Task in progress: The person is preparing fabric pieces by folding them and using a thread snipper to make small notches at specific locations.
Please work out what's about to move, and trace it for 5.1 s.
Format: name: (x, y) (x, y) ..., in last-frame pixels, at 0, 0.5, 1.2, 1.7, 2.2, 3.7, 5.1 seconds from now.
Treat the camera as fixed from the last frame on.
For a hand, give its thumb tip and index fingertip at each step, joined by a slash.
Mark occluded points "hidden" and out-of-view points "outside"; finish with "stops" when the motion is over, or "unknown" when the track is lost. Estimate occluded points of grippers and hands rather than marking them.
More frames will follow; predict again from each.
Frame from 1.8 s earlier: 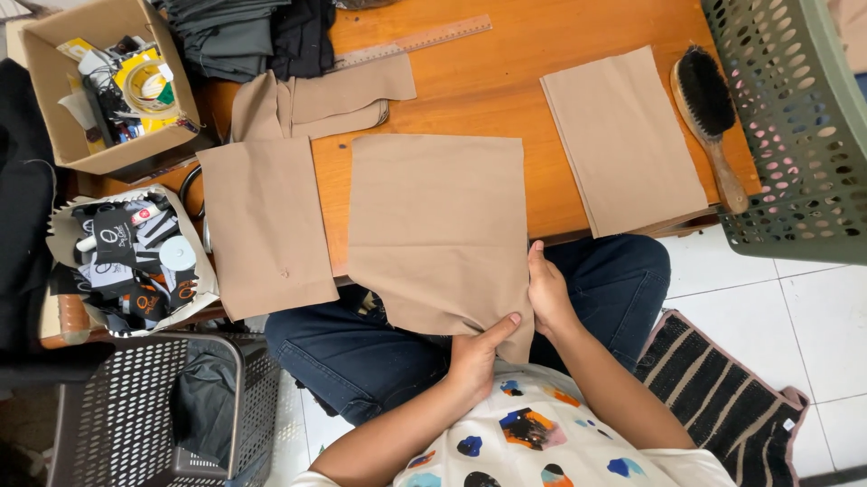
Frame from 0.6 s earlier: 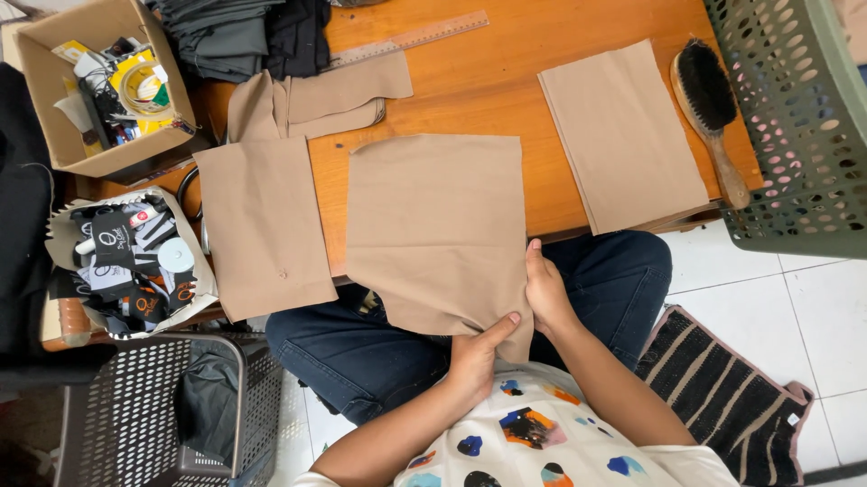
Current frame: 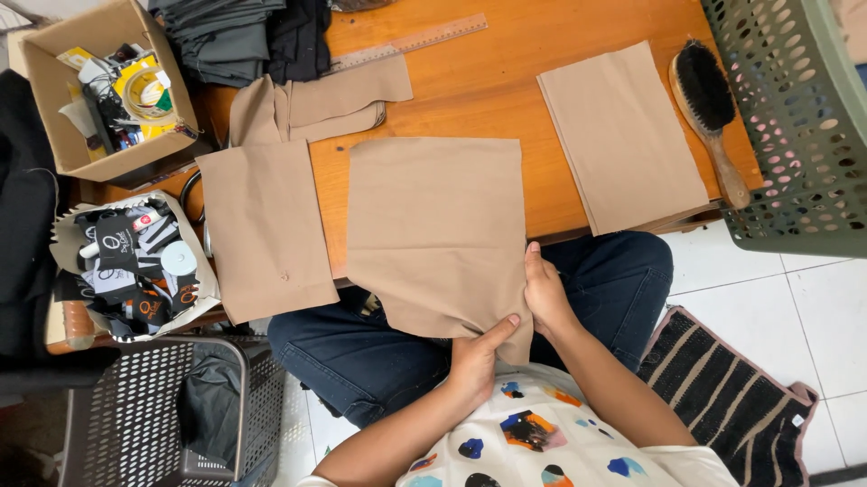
tan fabric piece: (439, 243) (439, 243) (440, 242) (444, 209) (487, 188) (472, 160) (473, 165)
black thread snipper: hidden hidden (545, 267) (550, 257) (574, 153) (482, 53) (468, 70)
left hand: (516, 317)/(503, 296) (516, 318)/(503, 298) (512, 317)/(515, 306) (518, 236)/(512, 237) (450, 91)/(455, 95) (463, 76)/(436, 70) (468, 80)/(442, 76)
right hand: (534, 243)/(499, 264) (537, 239)/(505, 253) (517, 263)/(523, 256) (522, 257)/(527, 255) (548, 155)/(550, 145) (478, 51)/(472, 71) (474, 56)/(497, 83)

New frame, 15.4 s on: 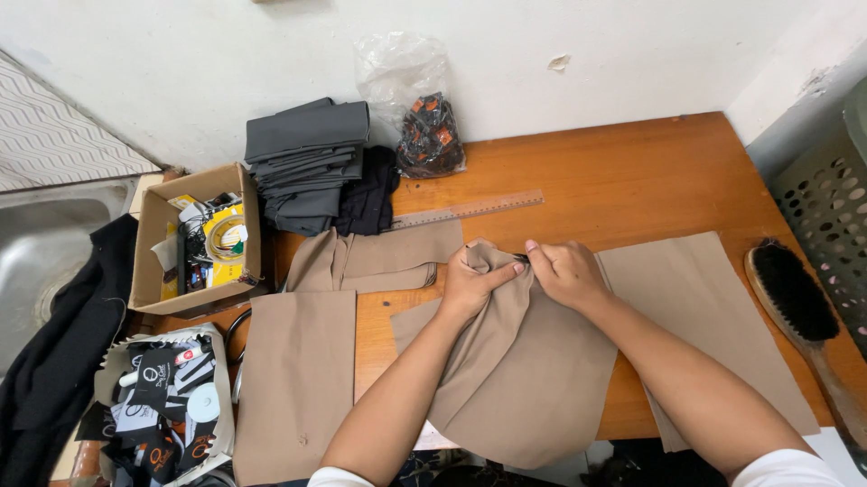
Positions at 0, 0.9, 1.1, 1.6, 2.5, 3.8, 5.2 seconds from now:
left hand: (520, 267)/(498, 258) (522, 268)/(499, 258) (522, 269)/(499, 261) (523, 270)/(500, 260) (519, 258)/(504, 256) (523, 259)/(514, 259) (529, 261)/(519, 262)

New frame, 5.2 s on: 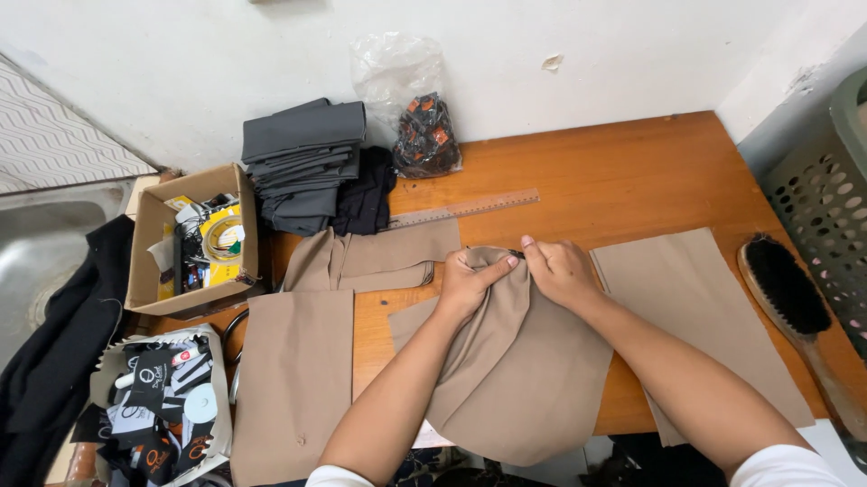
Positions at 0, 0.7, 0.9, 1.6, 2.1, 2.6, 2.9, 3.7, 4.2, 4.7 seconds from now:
tan fabric piece: (519, 356) (517, 355) (518, 354) (517, 354) (518, 354) (518, 354) (518, 353) (519, 348) (502, 339) (498, 306)
black thread snipper: (518, 253) (516, 254) (517, 253) (517, 252) (516, 253) (522, 247) (517, 252) (570, 230) (571, 251) (593, 227)
left hand: (525, 258)/(516, 259) (526, 259)/(515, 258) (521, 261)/(512, 259) (511, 254)/(506, 253) (513, 256)/(508, 254) (516, 256)/(510, 254) (514, 256)/(509, 256) (490, 241)/(490, 244) (438, 226)/(446, 226) (434, 224)/(410, 220)
right hand: (525, 242)/(544, 273) (523, 240)/(541, 273) (525, 240)/(541, 273) (523, 240)/(544, 273) (523, 239)/(541, 272) (531, 237)/(543, 272) (523, 243)/(542, 275) (578, 212)/(568, 246) (543, 274)/(578, 265) (562, 232)/(593, 240)

